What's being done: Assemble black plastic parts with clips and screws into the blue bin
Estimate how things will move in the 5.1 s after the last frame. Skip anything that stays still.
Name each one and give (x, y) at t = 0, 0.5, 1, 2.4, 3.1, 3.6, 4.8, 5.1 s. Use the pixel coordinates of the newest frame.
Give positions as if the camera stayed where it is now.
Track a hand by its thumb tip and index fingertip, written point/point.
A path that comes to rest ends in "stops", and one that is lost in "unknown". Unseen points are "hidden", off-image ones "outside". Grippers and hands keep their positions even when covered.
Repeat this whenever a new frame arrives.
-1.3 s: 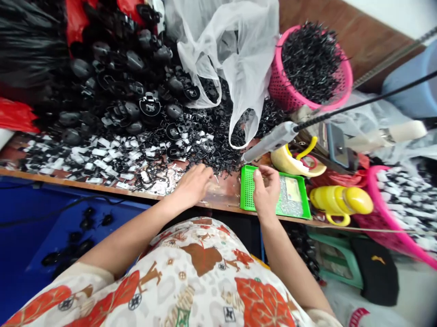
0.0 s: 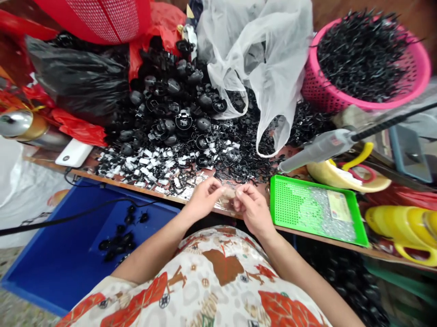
small black plastic part: hidden hidden (186, 170) hidden (224, 193) (225, 194) (225, 201) (225, 200)
left hand: (221, 186)/(217, 189) (179, 182)/(186, 176) (186, 172)/(186, 168) (226, 201)/(226, 197) (229, 198)/(226, 188) (227, 200)/(224, 188) (226, 205)/(229, 198) (227, 205)/(229, 197)
right hand: (236, 190)/(238, 195) (231, 193)/(231, 191) (229, 188)/(231, 192) (224, 199)/(221, 199) (227, 196)/(228, 198) (229, 198)/(229, 199) (229, 203)/(226, 199) (231, 201)/(226, 201)

